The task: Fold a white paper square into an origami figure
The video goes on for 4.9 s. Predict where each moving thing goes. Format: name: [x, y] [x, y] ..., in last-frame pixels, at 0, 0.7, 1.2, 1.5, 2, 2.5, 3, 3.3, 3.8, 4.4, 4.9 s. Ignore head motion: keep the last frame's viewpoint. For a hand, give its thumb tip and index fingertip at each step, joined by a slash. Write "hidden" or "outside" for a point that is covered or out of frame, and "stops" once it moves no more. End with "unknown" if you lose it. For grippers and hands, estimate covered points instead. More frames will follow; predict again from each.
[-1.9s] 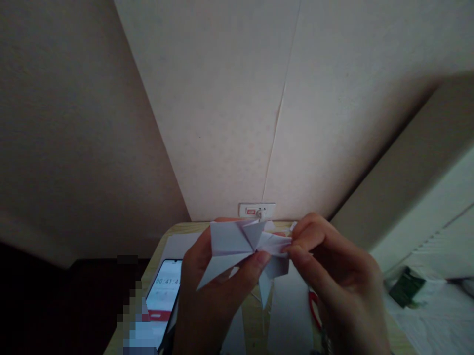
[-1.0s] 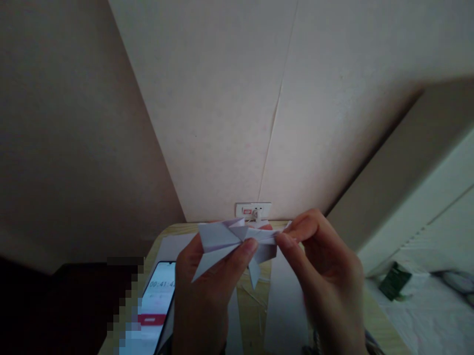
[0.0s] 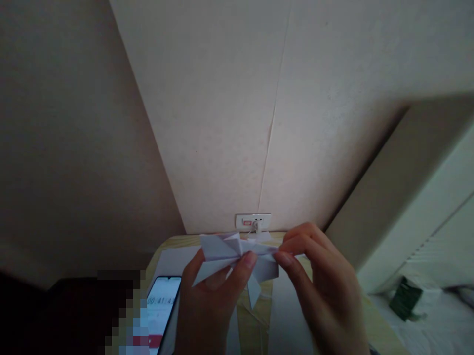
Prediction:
white folded origami paper: [240, 256] [247, 258] [250, 257] [239, 255] [247, 253] [251, 257] [258, 261] [258, 260] [254, 252] [266, 225] [245, 234]
left hand: [248, 249]/[233, 246] [258, 250]/[240, 248] [264, 249]/[245, 243] [258, 250]/[232, 244] [262, 246]/[239, 234] [271, 268]/[241, 229] [265, 261]/[245, 236] [264, 255]/[244, 233] [261, 250]/[237, 231] [265, 244]/[267, 230] [245, 231]/[240, 225]
right hand: [274, 243]/[279, 271] [263, 250]/[269, 280] [269, 251]/[282, 286] [265, 252]/[275, 283] [272, 248]/[285, 286] [264, 254]/[278, 292] [258, 259]/[263, 289] [261, 258]/[269, 294] [260, 254]/[276, 297] [261, 251]/[271, 268] [256, 268]/[262, 256]

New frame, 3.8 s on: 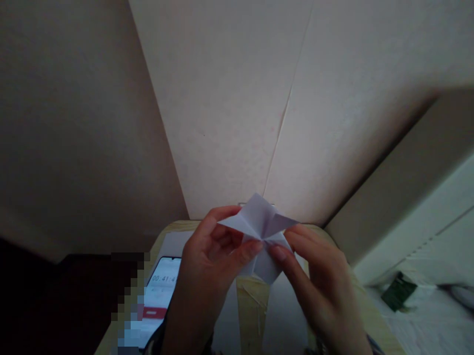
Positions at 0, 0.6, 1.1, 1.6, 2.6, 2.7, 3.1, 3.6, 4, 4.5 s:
white folded origami paper: [262, 236] [274, 210] [252, 218] [260, 226] [269, 227] [268, 228] [269, 223] [268, 232] [254, 249] [251, 256]
left hand: [270, 234]/[245, 214] [273, 229]/[276, 215] [253, 215]/[247, 210] [260, 227]/[257, 216] [264, 245]/[262, 237] [264, 240]/[260, 234] [266, 240]/[272, 238] [253, 221]/[242, 217] [260, 230]/[250, 229] [252, 226]/[245, 238]
right hand: [268, 238]/[283, 279] [268, 235]/[278, 252] [262, 251]/[269, 240] [264, 245]/[260, 240] [269, 243]/[281, 258] [268, 241]/[272, 253] [270, 243]/[268, 250] [270, 244]/[278, 261] [259, 253]/[274, 277] [257, 260]/[269, 283]

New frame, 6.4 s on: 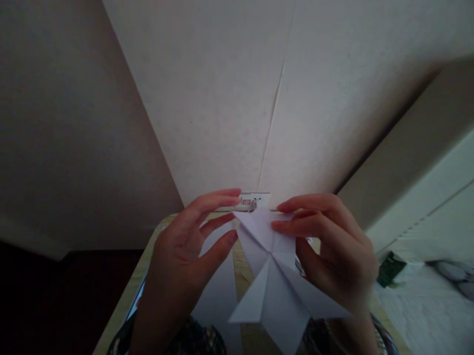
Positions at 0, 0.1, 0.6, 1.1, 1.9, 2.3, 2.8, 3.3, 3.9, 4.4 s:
white folded origami paper: [274, 271] [268, 268] [248, 218] [243, 220] [242, 213] [245, 217] [246, 221] [258, 237] [255, 219] [264, 238]
left hand: [241, 225]/[244, 205] [246, 233]/[251, 213] [253, 227]/[256, 224] [256, 227]/[252, 222] [262, 235]/[253, 217] [262, 225]/[254, 221] [262, 226]/[255, 218] [251, 213]/[268, 208] [249, 206]/[222, 183] [265, 252]/[266, 238]
right hand: [288, 221]/[275, 234] [280, 222]/[268, 233] [251, 230]/[261, 253] [250, 246]/[259, 232] [248, 250]/[248, 242] [262, 247]/[251, 248] [263, 245]/[256, 251] [287, 245]/[274, 256] [269, 230]/[277, 192] [283, 230]/[280, 213]

